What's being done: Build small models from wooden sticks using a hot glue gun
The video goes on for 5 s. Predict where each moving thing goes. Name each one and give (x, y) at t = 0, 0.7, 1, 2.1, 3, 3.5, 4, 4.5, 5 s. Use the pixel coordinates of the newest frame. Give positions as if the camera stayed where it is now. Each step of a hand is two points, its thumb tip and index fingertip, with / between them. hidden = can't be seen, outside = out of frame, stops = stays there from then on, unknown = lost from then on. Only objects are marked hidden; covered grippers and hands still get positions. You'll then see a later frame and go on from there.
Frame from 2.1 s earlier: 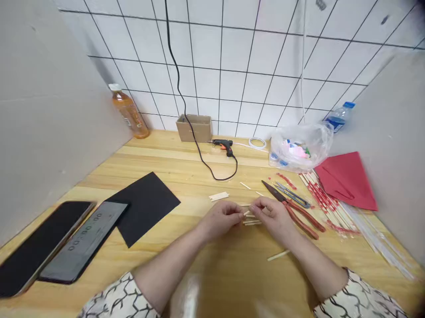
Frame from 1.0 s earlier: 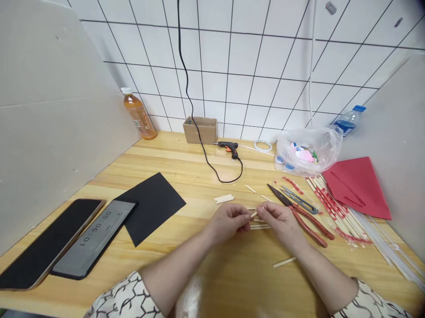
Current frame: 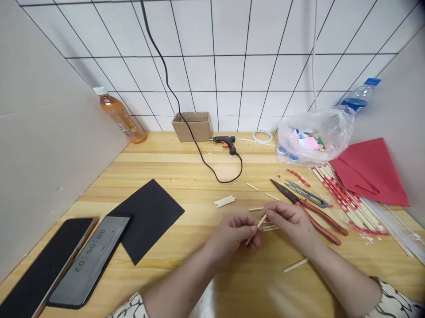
medium-length wooden stick: (256, 230) (249, 218) (258, 228) (256, 224) (248, 215) (250, 213) (248, 214) (252, 199) (244, 195)
left hand: (262, 227)/(262, 233) (254, 217)/(254, 220) (263, 227)/(261, 232) (261, 224)/(256, 227) (249, 213)/(245, 208) (248, 209)/(244, 206) (249, 210)/(246, 209) (227, 200)/(227, 195) (228, 207)/(231, 208)
right hand: (267, 212)/(265, 220) (281, 199)/(276, 203) (264, 216)/(263, 218) (264, 215)/(266, 222) (263, 219)/(264, 224) (271, 207)/(265, 222) (260, 220)/(261, 225) (260, 205)/(260, 209) (252, 199)/(252, 202)

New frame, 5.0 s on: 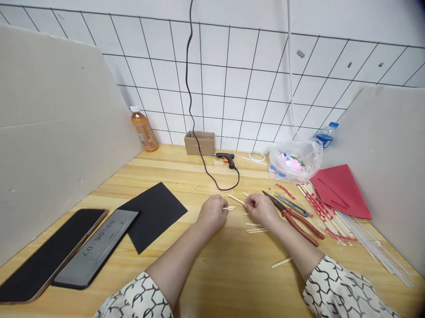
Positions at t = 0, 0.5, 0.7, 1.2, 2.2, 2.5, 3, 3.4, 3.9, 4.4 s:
short wooden stick piece: hidden hidden hidden hidden (263, 203) (263, 203) (250, 192) (246, 193) stops
left hand: (225, 209)/(228, 211) (228, 210)/(231, 214) (227, 208)/(230, 212) (225, 206)/(227, 208) (224, 206)/(225, 207) (224, 206)/(226, 207) (225, 208)/(226, 208) (227, 209)/(226, 208) (227, 208)/(227, 207) (231, 205)/(232, 202)
right hand: (246, 204)/(246, 208) (247, 203)/(246, 206) (248, 203)/(247, 206) (251, 199)/(251, 201) (267, 206)/(267, 208) (268, 204)/(267, 208) (257, 195)/(255, 198) (252, 195)/(251, 197) (250, 197)/(250, 199) (249, 199)/(252, 204)

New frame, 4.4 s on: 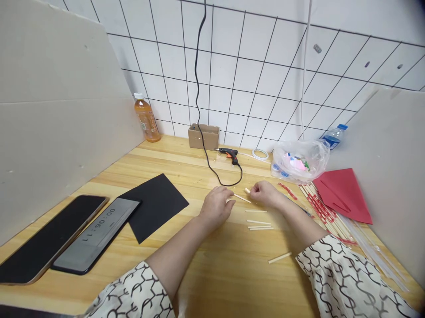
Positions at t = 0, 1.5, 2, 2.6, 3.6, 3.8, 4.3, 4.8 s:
small bunch of cut wooden sticks: (228, 201) (232, 200) hidden hidden (236, 196) stops
short wooden stick piece: (247, 191) (244, 203) (255, 192) (261, 192) (270, 191) stops
short wooden stick piece: (248, 190) (244, 202) (256, 191) (263, 191) (271, 190) stops
left hand: (234, 201)/(235, 198) (232, 200)/(234, 202) (233, 203)/(236, 208) (232, 201)/(234, 204) (232, 200)/(234, 203) (233, 202)/(236, 204) (234, 202)/(237, 206) (235, 199)/(237, 201)
right hand: (251, 196)/(254, 202) (248, 200)/(249, 204) (261, 191)/(259, 194) (267, 197)/(266, 198) (314, 202)/(316, 207) (330, 217)/(330, 221) (320, 214)/(321, 218) (321, 212)/(322, 215)

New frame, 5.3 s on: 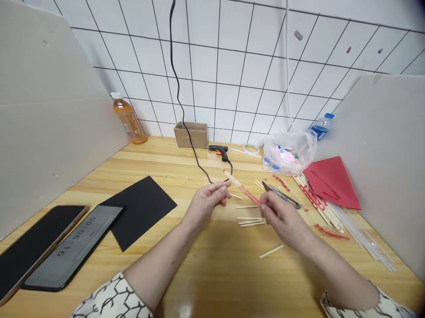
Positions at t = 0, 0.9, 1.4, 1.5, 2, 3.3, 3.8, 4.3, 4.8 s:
red-printed chopstick wrapper: (247, 193) (235, 203) (240, 209) (241, 208) (241, 206) (252, 211) (259, 207) (268, 206) (298, 188)
long wooden chopstick: (244, 191) (232, 202) (231, 201) (232, 202) (230, 197) (238, 204) (239, 199) (241, 197) (232, 187)
long wooden chopstick: (246, 190) (234, 199) (233, 198) (234, 199) (233, 195) (240, 201) (241, 196) (243, 195) (235, 186)
left hand: (228, 188)/(231, 185) (219, 183)/(222, 187) (236, 198)/(239, 203) (238, 199)/(241, 204) (216, 179)/(217, 180) (229, 193)/(226, 197) (225, 188)/(222, 192) (225, 189)/(223, 191) (209, 177)/(205, 180)
right hand: (263, 205)/(263, 211) (250, 217)/(248, 229) (251, 220)/(248, 232) (252, 219)/(248, 230) (251, 216)/(247, 226) (252, 213)/(255, 227) (260, 210)/(265, 222) (268, 206)/(271, 219) (296, 188)/(295, 191)

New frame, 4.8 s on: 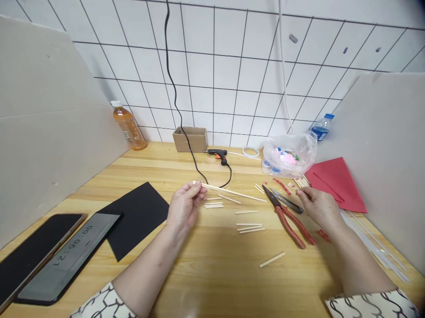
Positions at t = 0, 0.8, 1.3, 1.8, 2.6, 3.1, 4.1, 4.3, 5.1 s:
long wooden chopstick: (229, 192) (236, 204) (214, 190) (216, 192) (239, 213) (240, 217) (235, 211) (234, 211) (229, 203)
long wooden chopstick: (231, 192) (243, 206) (279, 181) (290, 188) (289, 191) stops
left hand: (205, 182)/(202, 186) (215, 188)/(212, 195) (216, 189)/(216, 191) (217, 190)/(218, 194) (232, 213)/(235, 217) (239, 219)/(241, 224) (237, 212)/(234, 218) (237, 211)/(234, 217) (232, 204)/(229, 210)
right hand: (297, 191)/(297, 195) (257, 218)/(253, 219) (292, 193)/(290, 197) (304, 197)/(304, 204) (263, 213)/(264, 220) (266, 206)/(271, 221) (288, 203)/(287, 201) (288, 202)/(288, 199) (283, 214)/(291, 224)

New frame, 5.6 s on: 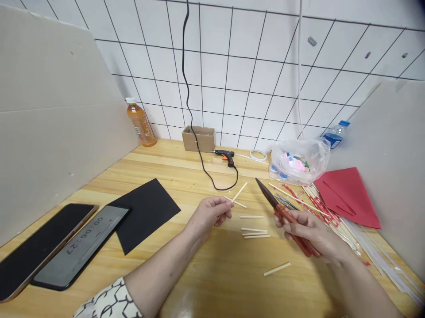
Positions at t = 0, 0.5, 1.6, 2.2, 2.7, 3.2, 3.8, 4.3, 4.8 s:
long wooden chopstick: (231, 202) (226, 199) (222, 229) (229, 231) (230, 226) (232, 225) (232, 228) stops
red-handled pliers: (281, 219) (270, 222) (251, 231) (253, 232) (260, 230) (262, 232) (262, 234) (260, 236) (260, 237)
left hand: (235, 202)/(232, 208) (231, 198)/(230, 203) (239, 213)/(236, 220) (243, 219)/(240, 225) (245, 216)/(239, 222) (246, 216)/(240, 222) (247, 218)/(240, 223) (245, 220)/(238, 224) (244, 222)/(238, 226)

